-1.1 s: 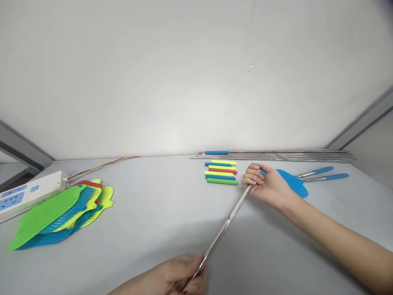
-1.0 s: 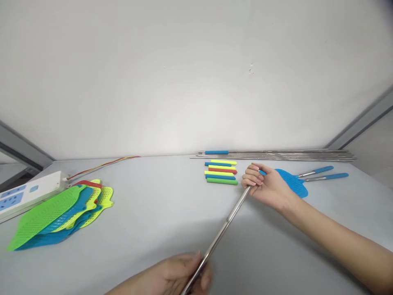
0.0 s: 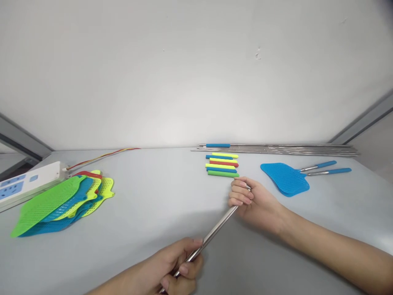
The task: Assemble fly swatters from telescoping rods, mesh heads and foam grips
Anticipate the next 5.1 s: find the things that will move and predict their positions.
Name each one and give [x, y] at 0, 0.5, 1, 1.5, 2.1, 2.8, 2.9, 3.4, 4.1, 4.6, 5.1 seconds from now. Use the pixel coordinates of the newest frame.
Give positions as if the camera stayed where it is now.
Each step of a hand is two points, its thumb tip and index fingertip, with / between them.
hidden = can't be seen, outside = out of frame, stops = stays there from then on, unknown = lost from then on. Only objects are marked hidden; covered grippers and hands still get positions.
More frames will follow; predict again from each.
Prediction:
silver telescoping metal rod: [208, 238] [207, 240] [207, 241] [207, 242] [206, 249] [205, 245] [205, 245] [203, 238] [191, 192] [193, 182] [222, 177]
left hand: [196, 242]/[183, 272] [198, 238]/[186, 274] [198, 240]/[187, 275] [196, 234]/[189, 270] [198, 234]/[190, 275] [199, 235]/[210, 270] [199, 237]/[210, 269] [196, 232]/[205, 259] [189, 174]/[192, 163] [179, 103]/[165, 116] [229, 108]/[212, 117]
right hand: [237, 181]/[250, 190] [236, 182]/[249, 192] [235, 183]/[249, 192] [239, 184]/[251, 194] [239, 189]/[249, 204] [236, 182]/[235, 192] [229, 187]/[229, 194] [220, 198]/[214, 206] [212, 225]/[199, 249] [212, 233]/[212, 243] [216, 218]/[231, 249]

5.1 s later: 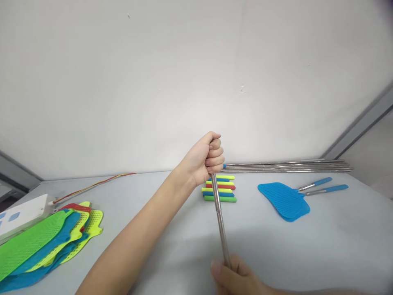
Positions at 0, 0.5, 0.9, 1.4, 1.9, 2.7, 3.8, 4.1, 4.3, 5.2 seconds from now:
silver telescoping metal rod: [219, 211] [221, 219] [222, 221] [223, 220] [224, 223] [226, 227] [229, 229] [230, 231] [231, 231] [232, 233]
left hand: [222, 139]/[206, 149] [223, 160]/[213, 169] [214, 158]/[218, 169] [214, 154]/[220, 171] [217, 153]/[222, 171] [217, 152]/[225, 174] [223, 158]/[229, 179] [229, 161]/[231, 182] [230, 161]/[231, 182] [227, 165]/[232, 187]
right hand: [214, 261]/outside [213, 251]/[231, 288] [217, 253]/[237, 281] [215, 254]/[235, 284] [216, 262]/[234, 291] [218, 261]/[236, 287] [218, 261]/[236, 285] [218, 259]/[237, 283] stops

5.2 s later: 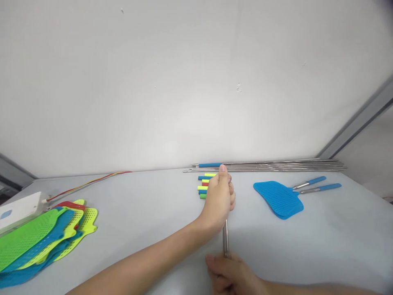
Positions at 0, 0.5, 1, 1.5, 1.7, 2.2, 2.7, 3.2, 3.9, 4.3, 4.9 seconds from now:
silver telescoping metal rod: [225, 229] [225, 228] [220, 224] [216, 221] [211, 218] [209, 215] [206, 213] [213, 217] [220, 228] stops
left hand: [222, 163]/[227, 185] [226, 164]/[228, 184] [222, 164]/[224, 182] [218, 162]/[219, 175] [213, 158]/[213, 168] [207, 153]/[207, 162] [203, 149]/[203, 158] [211, 155]/[210, 161] [218, 154]/[226, 172] [215, 153]/[224, 172] [218, 157]/[226, 176]
right hand: [212, 255]/[231, 277] [209, 255]/[228, 282] [208, 252]/[223, 285] [206, 247]/[216, 275] [205, 246]/[214, 273] [206, 246]/[215, 270] [203, 248]/[211, 273] [203, 250]/[229, 286] [204, 279]/outside [204, 272]/outside [210, 257]/[235, 291]

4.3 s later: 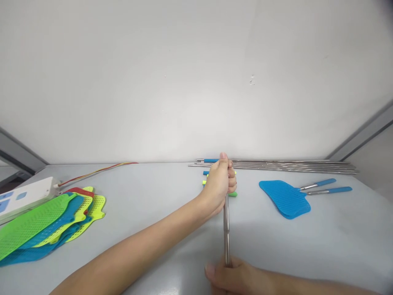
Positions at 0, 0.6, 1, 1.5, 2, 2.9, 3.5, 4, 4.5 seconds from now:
silver telescoping metal rod: [226, 223] [228, 222] [230, 225] [231, 228] [231, 227] [227, 210] [211, 190] [208, 179] [212, 187]
left hand: [224, 148]/[231, 167] [227, 152]/[234, 171] [231, 157]/[238, 177] [233, 162]/[240, 183] [235, 162]/[241, 183] [231, 157]/[234, 172] [216, 139]/[217, 147] [196, 131]/[194, 131] [214, 139]/[217, 143]
right hand: [209, 265]/[235, 293] [214, 250]/[238, 285] [216, 249]/[237, 282] [215, 247]/[235, 282] [215, 245]/[235, 279] [213, 239]/[234, 268] [218, 217]/[212, 224] [223, 208]/[227, 228] [223, 210]/[228, 232]

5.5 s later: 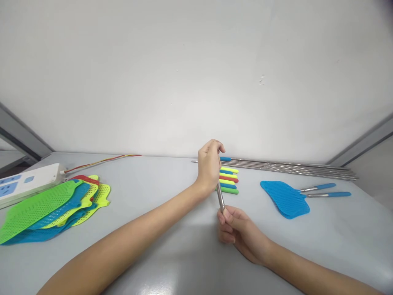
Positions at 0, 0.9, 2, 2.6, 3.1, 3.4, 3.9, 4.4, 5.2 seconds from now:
silver telescoping metal rod: [219, 190] [220, 192] [219, 196] [219, 197] [218, 194] [223, 185] [222, 187] [230, 195] [232, 193]
left hand: [221, 148]/[223, 154] [222, 153]/[222, 161] [219, 159]/[220, 168] [220, 160]/[223, 168] [216, 153]/[220, 135] [242, 169]/[255, 164] [237, 163]/[248, 160] [248, 175]/[255, 161] [248, 172]/[247, 175]
right hand: [223, 209]/[226, 224] [225, 208]/[226, 224] [223, 215]/[225, 231] [223, 216]/[221, 232] [223, 211]/[219, 225] [223, 212]/[219, 225] [225, 210]/[218, 219] [228, 206]/[219, 216] [229, 205]/[215, 209]

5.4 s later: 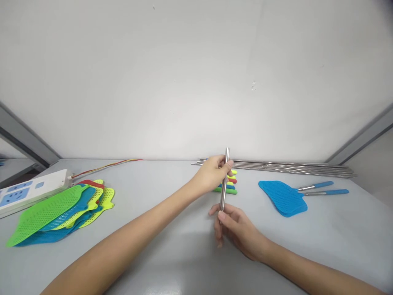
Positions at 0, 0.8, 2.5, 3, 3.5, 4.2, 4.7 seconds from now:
silver telescoping metal rod: [224, 185] [230, 183] [247, 209] [247, 210] [247, 211] [245, 210] [244, 208]
left hand: [238, 162]/[237, 168] [242, 164]/[241, 175] [270, 218]/[260, 226] unknown
right hand: [221, 211]/[212, 216] [220, 212]/[218, 228] [219, 218]/[218, 225] unknown

